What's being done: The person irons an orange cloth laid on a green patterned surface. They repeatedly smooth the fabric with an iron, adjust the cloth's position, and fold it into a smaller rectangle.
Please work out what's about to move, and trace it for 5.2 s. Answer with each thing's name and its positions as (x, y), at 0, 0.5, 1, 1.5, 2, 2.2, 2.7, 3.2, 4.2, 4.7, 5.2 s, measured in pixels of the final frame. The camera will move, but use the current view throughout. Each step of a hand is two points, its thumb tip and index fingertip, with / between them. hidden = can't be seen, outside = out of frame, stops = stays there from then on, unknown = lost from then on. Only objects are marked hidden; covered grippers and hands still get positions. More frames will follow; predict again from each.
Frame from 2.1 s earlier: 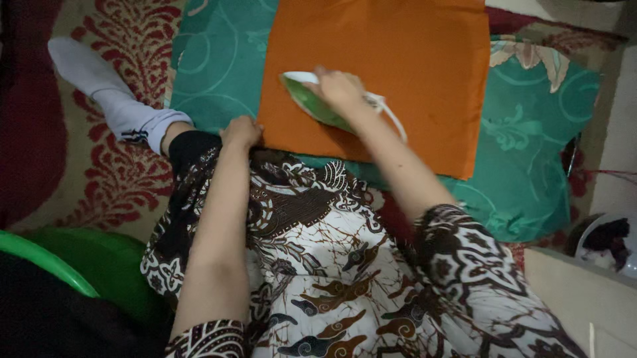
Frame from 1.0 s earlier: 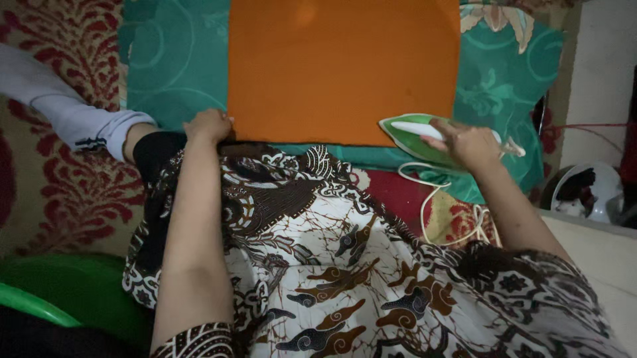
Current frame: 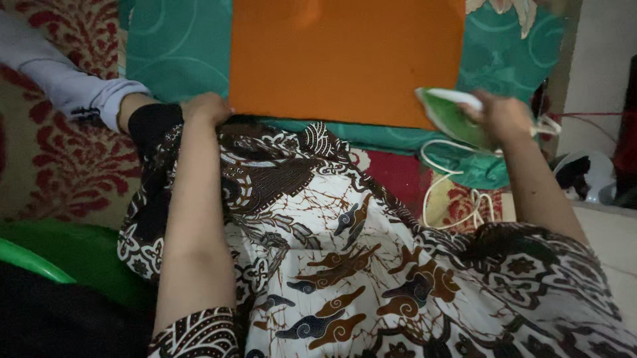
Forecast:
green and white iron: (463, 116) (352, 101) (255, 95) (272, 111) (286, 105) (279, 112) (272, 71) (273, 9) (262, 110) (272, 10) (305, 110)
orange cloth with striped border: (346, 58) (340, 52) (346, 50) (343, 54) (339, 51) (343, 48) (345, 36) (341, 25) (332, 39) (341, 19) (335, 34)
left hand: (234, 109)/(221, 107) (226, 105)/(213, 105) (221, 111)/(214, 104) (195, 89)/(192, 77) (233, 115)/(217, 110) (225, 115)/(217, 107) (222, 115)/(218, 107) (220, 118)/(214, 112) (221, 115)/(210, 112) (215, 114)/(211, 113) (192, 88)/(190, 81)
right hand: (458, 111)/(472, 94) (345, 87)/(358, 78) (229, 79)/(248, 66) (254, 114)/(267, 97) (267, 96)/(280, 78) (274, 119)/(276, 97) (253, 55)/(266, 39) outside (250, 114)/(259, 97) outside (293, 106)/(307, 90)

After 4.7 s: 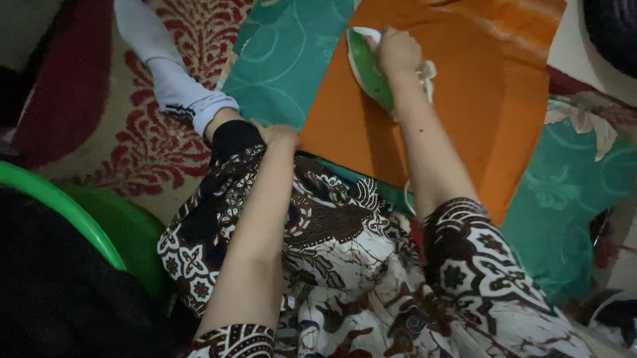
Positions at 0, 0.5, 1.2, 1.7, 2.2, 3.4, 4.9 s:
green and white iron: (376, 70) (380, 159) (465, 127) (375, 83) (530, 147) (509, 189) (467, 178)
orange cloth with striped border: (438, 94) (437, 107) (439, 97) (449, 99) (440, 99) (437, 102) (432, 104)
left hand: (290, 138)/(285, 135) (287, 112)/(287, 106) (369, 134)/(344, 106) (363, 132)/(341, 107) (361, 131)/(340, 107) (361, 129)/(341, 102) (347, 113)/(338, 95)
right hand: (366, 37)/(384, 37) (372, 153)/(386, 142) (458, 109)/(472, 102) (367, 59)/(377, 52) (551, 118)/(566, 121) (523, 173)/(537, 173) (463, 161)/(476, 157)

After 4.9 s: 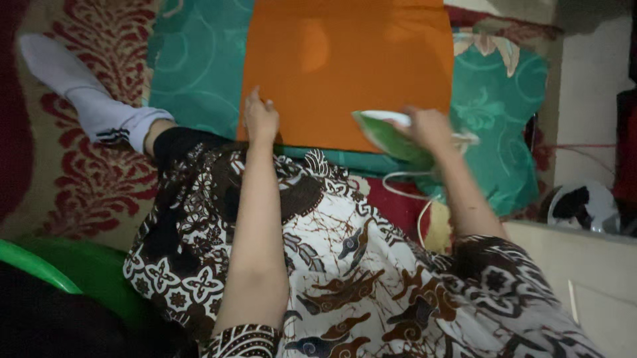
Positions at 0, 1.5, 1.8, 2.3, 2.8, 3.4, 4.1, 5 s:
green and white iron: (398, 136) (285, 129) (265, 91) (262, 92) (438, 78) (447, 93) (394, 136) (470, 156)
left hand: (269, 102)/(255, 86) (223, 82)/(216, 68) (221, 81)/(212, 68) (229, 80)/(223, 67) (234, 81)/(228, 69) (244, 86)/(242, 76) (257, 97)/(258, 90) (253, 101)/(254, 95)
right hand: (389, 121)/(403, 113) (273, 117)/(283, 106) (261, 88)/(266, 77) (247, 77)/(262, 69) (443, 47)/(466, 54) (460, 65)/(480, 70) (380, 126)/(402, 120) (474, 132)/(493, 141)

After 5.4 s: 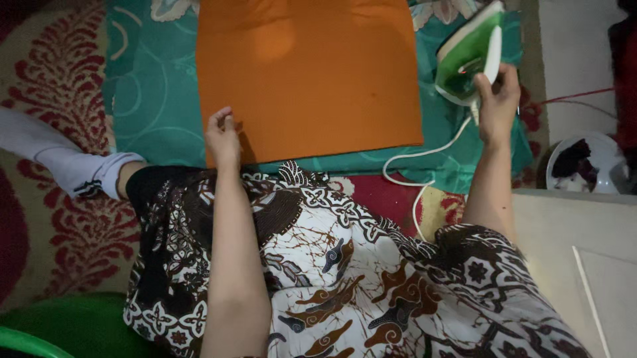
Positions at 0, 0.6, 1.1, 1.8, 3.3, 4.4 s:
green and white iron: (470, 58) (485, 79) (478, 80) (478, 80) (478, 80) (508, 61)
orange cloth with striped border: (309, 76) (309, 76) (311, 69) (324, 68) (313, 129) (311, 127)
left hand: (229, 117)/(229, 111) (243, 132)/(233, 126) (223, 140)/(198, 139) (161, 88)/(164, 69) (197, 220)/(203, 225) (230, 147)/(225, 144)
right hand: (480, 77)/(488, 71) (483, 105)/(500, 97) (412, 136)/(430, 131) (508, 92)/(503, 79) (461, 182)/(452, 187) (526, 70)/(540, 55)

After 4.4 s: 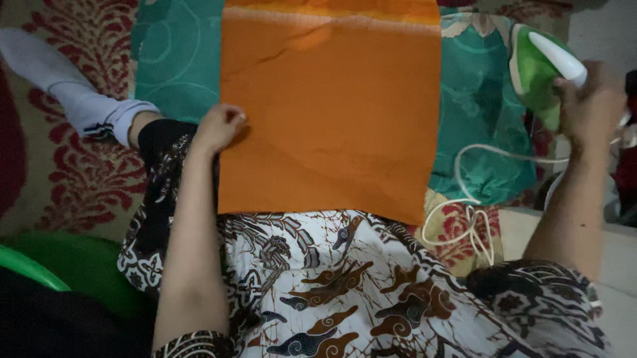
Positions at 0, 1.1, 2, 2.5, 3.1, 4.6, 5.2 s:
green and white iron: (545, 78) (427, 93) (384, 85) (295, 25) (263, 87) (226, 103) (360, 108)
orange cloth with striped border: (328, 111) (315, 96) (308, 101) (306, 104) (312, 99) (308, 79) (308, 79)
left hand: (244, 116)/(239, 112) (208, 77)/(202, 71) (190, 24)/(187, 38) (191, 45)/(186, 46) (223, 121)/(206, 112) (176, 79)/(175, 82) (183, 83)/(182, 86)
right hand: (558, 92)/(576, 79) (433, 72)/(448, 71) (383, 69)/(397, 55) (285, 12)/outside (260, 90)/(249, 71) (201, 94)/(213, 80) (358, 103)/(363, 82)

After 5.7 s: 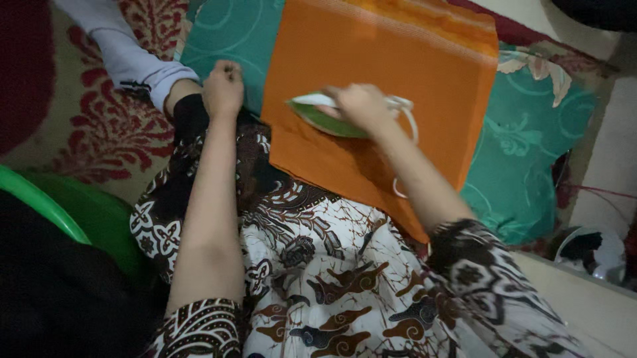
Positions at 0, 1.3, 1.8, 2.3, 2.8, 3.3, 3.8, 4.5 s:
green and white iron: (333, 114) (383, 132) (473, 120) (467, 116) (466, 100) (417, 88) (346, 52) (300, 75)
orange cloth with striped border: (383, 104) (385, 94) (380, 89) (385, 88) (384, 94) (384, 103) (384, 97) (377, 95)
left hand: (236, 66)/(233, 67) (267, 90)/(254, 88) (290, 69)/(274, 57) (306, 72)/(283, 45) (297, 75)/(275, 55) (271, 65)/(265, 62) (265, 63)/(264, 65) (237, 35)/(237, 34)
right hand: (319, 109)/(325, 93) (380, 127)/(392, 116) (484, 95)/(499, 100) (476, 99)/(492, 98) (472, 75)/(488, 75) (421, 83)/(419, 61) (332, 31)/(346, 22) (276, 54)/(293, 48)

